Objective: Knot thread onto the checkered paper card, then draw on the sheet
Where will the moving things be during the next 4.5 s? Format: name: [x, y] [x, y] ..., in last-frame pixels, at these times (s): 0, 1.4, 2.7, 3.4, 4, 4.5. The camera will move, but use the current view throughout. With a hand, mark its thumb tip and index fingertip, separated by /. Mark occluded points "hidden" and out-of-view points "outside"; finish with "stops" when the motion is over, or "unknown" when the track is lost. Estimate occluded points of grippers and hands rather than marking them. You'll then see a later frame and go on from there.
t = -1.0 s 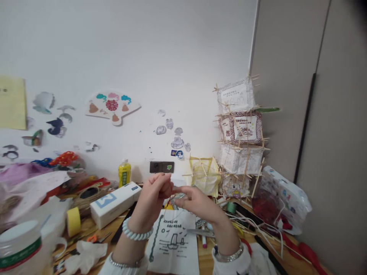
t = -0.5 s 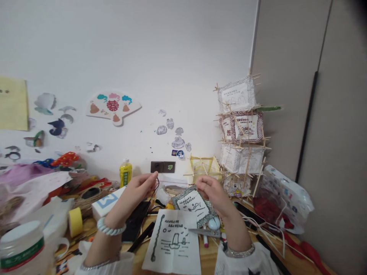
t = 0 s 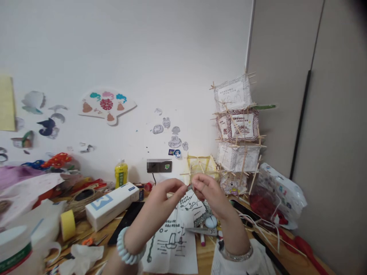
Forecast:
thin red thread: [188, 188] [178, 175] [191, 188] [187, 185] [191, 187] [192, 192]
left hand: [188, 187]/[188, 195] [179, 176]/[178, 181] [192, 186]/[191, 189] [183, 184]/[187, 182] [187, 185]/[189, 189] [187, 185]/[188, 192]
right hand: [192, 182]/[196, 189] [214, 194]/[210, 182] [197, 182]/[193, 183] [192, 184]/[187, 184] [193, 184]/[193, 174] [193, 191]/[193, 174]

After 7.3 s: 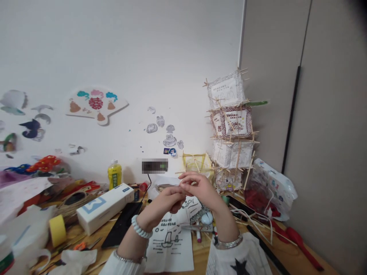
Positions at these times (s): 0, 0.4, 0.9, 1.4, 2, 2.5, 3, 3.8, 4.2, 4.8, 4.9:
thin red thread: [183, 194] [187, 193] [183, 190] [180, 188] [177, 183] [177, 189] [176, 194] [176, 178] [175, 174] [185, 185] [185, 185]
left hand: [187, 194]/[181, 202] [188, 192]/[187, 202] [183, 185]/[185, 192] [175, 177]/[178, 181] [178, 178]/[184, 180] [179, 185]/[188, 191] [179, 190]/[185, 198] [153, 171]/[159, 176] [148, 170]/[153, 176] [186, 184]/[187, 183] [187, 185]/[187, 187]
right hand: [181, 185]/[181, 187] [193, 175]/[189, 179] [185, 186]/[187, 191] [185, 192]/[186, 193] [181, 178]/[179, 185] [180, 177]/[184, 187] [180, 179]/[182, 185] [196, 170]/[195, 173] [198, 172]/[197, 174] [186, 178]/[187, 178] [184, 179]/[185, 179]

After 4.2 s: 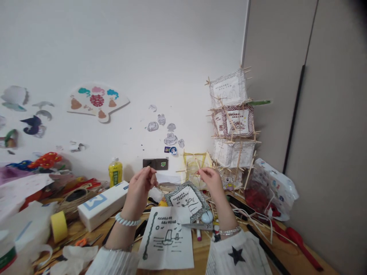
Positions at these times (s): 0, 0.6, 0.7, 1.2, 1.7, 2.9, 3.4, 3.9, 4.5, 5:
thin red thread: [177, 173] [187, 184] [186, 183] [189, 178] [182, 184] [172, 195] [179, 187] stops
left hand: [150, 167]/[155, 173] [187, 182]/[188, 181] [188, 184]/[188, 186] [181, 182]/[180, 187] [163, 183]/[163, 182] [169, 190]/[167, 191] [177, 182]/[173, 189] [175, 179]/[174, 183] stops
right hand: [199, 171]/[198, 173] [187, 176]/[188, 176] [185, 178]/[186, 178] [204, 165]/[204, 167] [208, 181]/[206, 180] [175, 189]/[174, 193] [186, 179]/[186, 183] [183, 188]/[183, 185] [182, 189]/[179, 185] [182, 185]/[180, 181]

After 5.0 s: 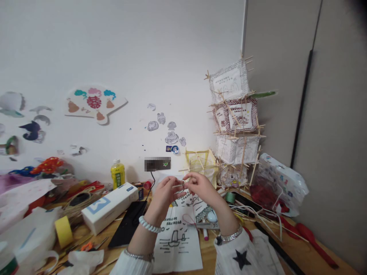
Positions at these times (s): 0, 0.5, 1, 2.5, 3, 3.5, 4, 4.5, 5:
thin red thread: [181, 187] [178, 188] [184, 189] [175, 189] [175, 192] [180, 190] stops
left hand: [179, 177]/[177, 181] [175, 175]/[173, 180] [187, 183]/[184, 187] [169, 177]/[168, 179] [173, 177]/[172, 180] [181, 181]/[175, 177] [182, 183]/[178, 181] stops
right hand: [186, 184]/[183, 180] [185, 189]/[181, 186] [185, 187]/[184, 187] [185, 195]/[181, 195] [176, 197]/[176, 197] [182, 188]/[182, 190] [183, 187]/[182, 189] [182, 188]/[181, 190] [180, 187]/[179, 192]

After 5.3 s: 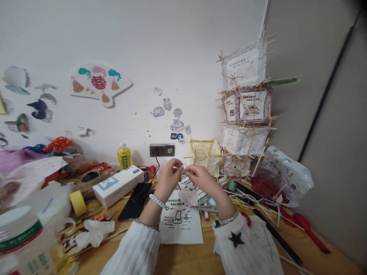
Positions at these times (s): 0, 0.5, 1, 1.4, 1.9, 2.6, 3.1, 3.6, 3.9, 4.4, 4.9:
thin red thread: [183, 174] [182, 173] [184, 170] [186, 170] [183, 171] [187, 162] [194, 169] [191, 163] [191, 159] [191, 173] [188, 173]
left hand: [183, 167]/[182, 167] [179, 167]/[180, 168] [181, 167]/[182, 165] [183, 163]/[182, 172] [181, 159]/[177, 172] [169, 159]/[167, 167] [153, 183]/[144, 187] [136, 169]/[136, 165] [168, 161]/[170, 158] [195, 171]/[195, 178] [189, 167]/[188, 171]
right hand: [185, 172]/[184, 177] [184, 173]/[185, 179] [188, 173]/[183, 173] [195, 172]/[188, 171] [194, 173]/[184, 173] [212, 163]/[209, 164] [243, 158]/[238, 158] [259, 161]/[255, 156] [216, 158]/[211, 155] [196, 165]/[189, 159] [191, 173]/[187, 167]

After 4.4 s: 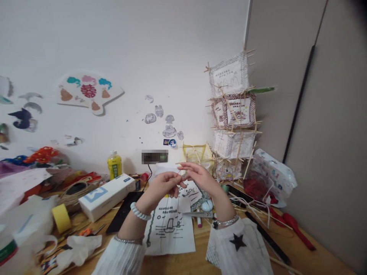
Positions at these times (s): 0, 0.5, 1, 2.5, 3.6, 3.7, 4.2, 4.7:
thin red thread: [182, 180] [179, 179] [176, 186] [174, 171] [166, 189] [164, 191] [161, 187] [166, 182]
left hand: [185, 177]/[185, 184] [179, 173]/[178, 177] [165, 169]/[168, 168] [154, 164]/[156, 165] [162, 164]/[165, 164] [161, 164]/[164, 164] [157, 162]/[159, 163] unknown
right hand: [187, 171]/[179, 165] [182, 180]/[178, 173] [186, 204]/[182, 197] [196, 161]/[196, 165] [165, 224]/[162, 217] [165, 223]/[164, 219] [159, 225]/[157, 217] [169, 186]/[169, 191]

